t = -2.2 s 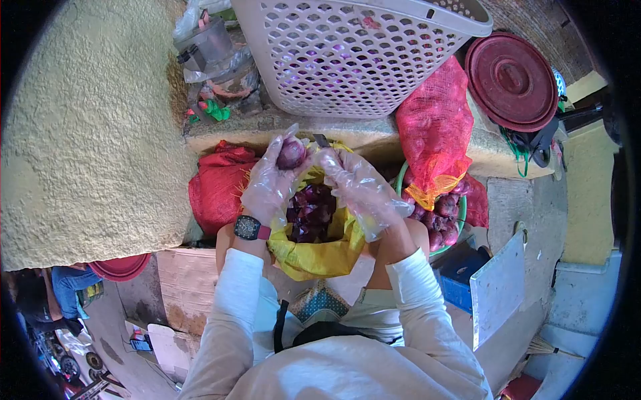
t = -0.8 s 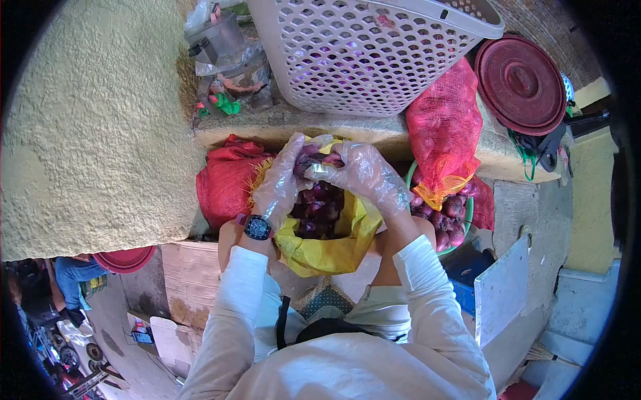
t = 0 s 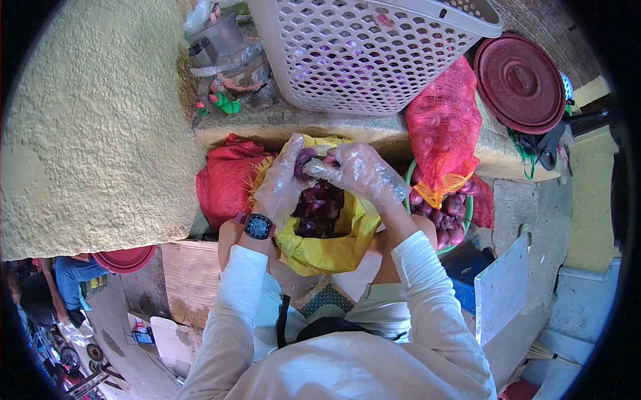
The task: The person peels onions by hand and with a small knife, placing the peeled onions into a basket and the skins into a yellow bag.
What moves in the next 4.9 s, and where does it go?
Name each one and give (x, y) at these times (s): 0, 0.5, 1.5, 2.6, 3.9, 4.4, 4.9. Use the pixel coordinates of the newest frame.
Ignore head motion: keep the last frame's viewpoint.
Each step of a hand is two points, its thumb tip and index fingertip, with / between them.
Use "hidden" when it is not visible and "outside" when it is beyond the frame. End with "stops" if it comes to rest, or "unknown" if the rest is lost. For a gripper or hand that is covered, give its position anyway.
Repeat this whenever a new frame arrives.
red onion: (306, 162) (303, 162) (304, 163) (291, 148) (292, 137) (294, 132) (298, 136)
small pink-handled knife: (329, 160) (326, 167) (327, 169) (328, 191) (343, 128) (337, 135) (347, 126)
left hand: (294, 136)/(311, 153) (290, 135)/(309, 147) (289, 136)/(310, 148) (277, 130)/(299, 135) (279, 132)/(289, 117) (294, 138)/(295, 113) (311, 154)/(297, 116)
right hand: (311, 171)/(326, 162) (309, 184)/(330, 176) (310, 180)/(333, 173) (312, 208)/(335, 196) (344, 140)/(335, 135) (344, 135)/(341, 163) (353, 129)/(335, 138)

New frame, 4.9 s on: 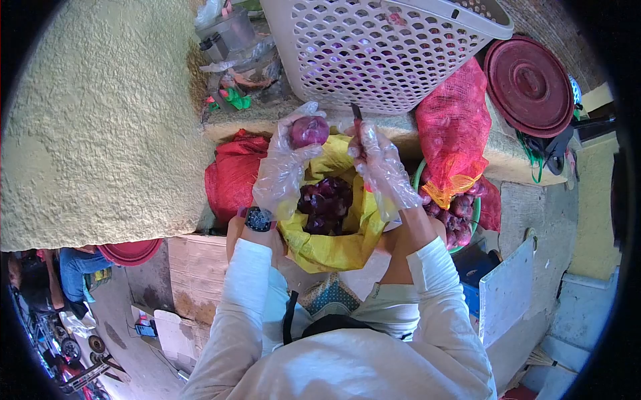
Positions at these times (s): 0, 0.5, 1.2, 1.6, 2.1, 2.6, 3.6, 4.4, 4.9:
red onion: (309, 132) (312, 136) (320, 137) (324, 133) (325, 138) (316, 132) (323, 142) (321, 141) (319, 139)
small pink-handled knife: (359, 124) (366, 124) (364, 128) (368, 125) (365, 127) (365, 121) (348, 139) stops
left hand: (323, 151)/(309, 112) (324, 158)/(311, 117) (323, 154)/(318, 116) (330, 153)/(320, 107) (308, 136)/(320, 123) (310, 139)/(312, 116) (329, 148)/(326, 122) (328, 150)/(323, 122) (327, 149)/(317, 120)
right hand: (364, 127)/(346, 135) (357, 125)/(347, 134) (334, 147)/(339, 124) (339, 141)/(346, 121) (341, 142)/(341, 125) (366, 125)/(354, 124) (334, 163)/(352, 141) (331, 163)/(353, 145) (333, 161)/(353, 147)

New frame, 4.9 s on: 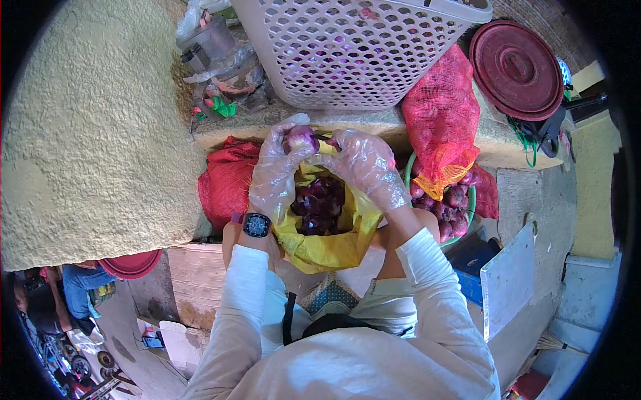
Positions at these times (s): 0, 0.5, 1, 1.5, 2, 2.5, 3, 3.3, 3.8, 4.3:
red onion: (302, 140) (297, 136) (303, 141) (303, 140) (278, 132) (302, 138) stops
small pink-handled knife: (332, 142) (341, 131) (335, 134) (343, 125) (340, 142) (336, 133) (335, 130) (332, 134) (335, 138) (337, 143)
left hand: (311, 150)/(299, 122) (303, 144)/(290, 119) (318, 152)/(303, 125) (307, 143)/(301, 119) (267, 134)/(277, 115) (286, 133)/(301, 121) (291, 135)/(303, 122) (288, 135)/(300, 127) (297, 139)/(300, 116) (306, 150)/(298, 119)
right hand: (318, 161)/(337, 146) (321, 143)/(340, 139) (321, 139)/(330, 140) (330, 133)/(335, 141) (321, 157)/(329, 158) (310, 151)/(323, 135) (311, 146)/(323, 143) (315, 151)/(328, 147) (315, 153)/(334, 135) (316, 160)/(339, 145)

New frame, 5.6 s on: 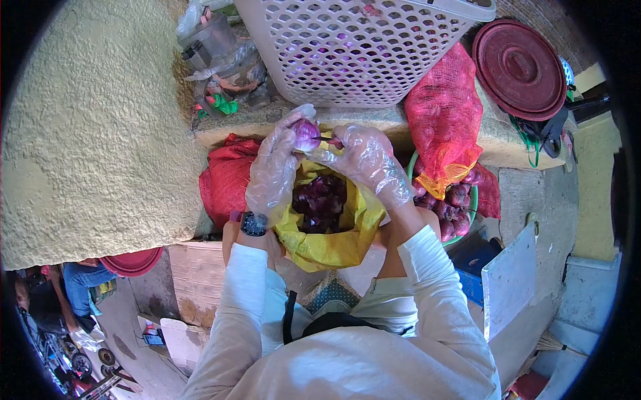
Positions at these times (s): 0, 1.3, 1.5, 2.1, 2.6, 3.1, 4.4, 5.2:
red onion: (304, 135) (305, 139) (305, 136) (303, 149) (296, 146) (298, 141) (299, 140) (301, 153)
small pink-handled knife: (334, 141) (328, 150) (327, 149) (326, 156) (333, 146) (327, 148) (331, 142) (332, 158)
left hand: (298, 136)/(304, 112) (297, 134)/(302, 120) (294, 133)/(299, 117) (299, 139)/(307, 132) (286, 134)/(293, 123) (297, 136)/(298, 122) (292, 132)/(298, 119) (303, 139)/(311, 129)
right hand: (312, 158)/(338, 145) (309, 163)/(330, 160) (309, 161)/(329, 162) (310, 168)/(330, 163) (311, 165)/(333, 154) (309, 159)/(319, 147) (313, 156)/(336, 144) (318, 172)/(341, 157)

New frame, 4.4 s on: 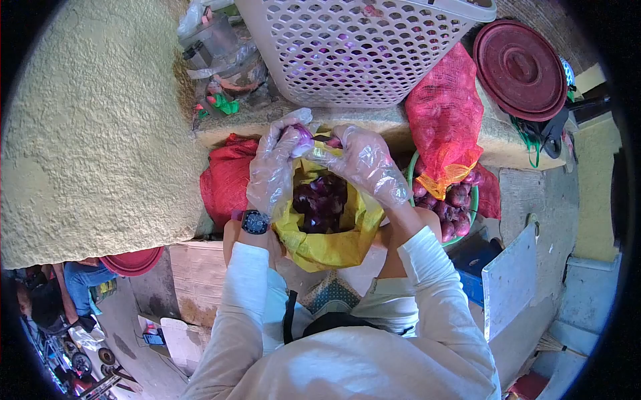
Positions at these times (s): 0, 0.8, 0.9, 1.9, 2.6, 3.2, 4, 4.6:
red onion: (299, 140) (301, 153) (302, 153) (298, 150) (296, 141) (302, 147) (303, 136) (311, 143)
small pink-handled knife: (332, 142) (333, 158) (332, 159) (333, 154) (344, 140) (326, 137) (342, 130) (341, 134)
left hand: (293, 132)/(299, 119) (304, 139)/(311, 129) (306, 141)/(314, 131) (295, 131)/(305, 123) (290, 132)/(291, 121) (289, 129)/(298, 120) (314, 146)/(302, 117) (324, 157)/(313, 123)
right hand: (313, 156)/(337, 144) (319, 172)/(342, 157) (321, 173)/(341, 158) (316, 167)/(339, 158) (321, 144)/(338, 153) (311, 143)/(309, 145) (326, 137)/(326, 143) (327, 142)/(329, 145)

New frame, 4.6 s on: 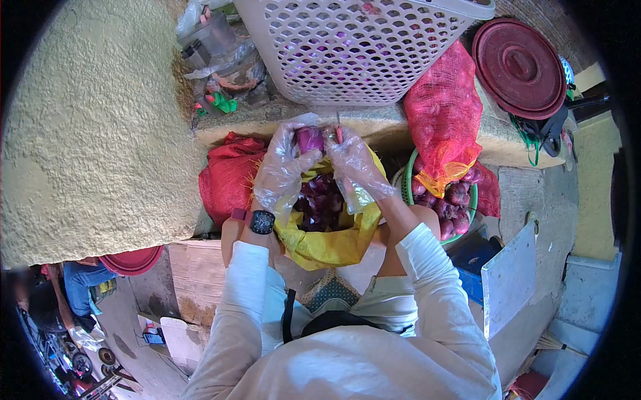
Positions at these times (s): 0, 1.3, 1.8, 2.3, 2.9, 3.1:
red onion: (309, 141) (273, 137) (281, 143) (295, 145) stops
small pink-handled knife: (340, 132) (360, 128) (339, 137) (320, 143) stops
left hand: (322, 155)/(311, 121) (258, 127)/(277, 111) (263, 132)/(289, 110) (281, 131)/(306, 116) (282, 133)/(306, 122) (284, 137)/(302, 131)
right hand: (326, 140)/(328, 143) (342, 135)/(342, 141) (318, 143)/(338, 150) (294, 167)/(309, 125) (295, 162)/(312, 129) (296, 162)/(314, 126)

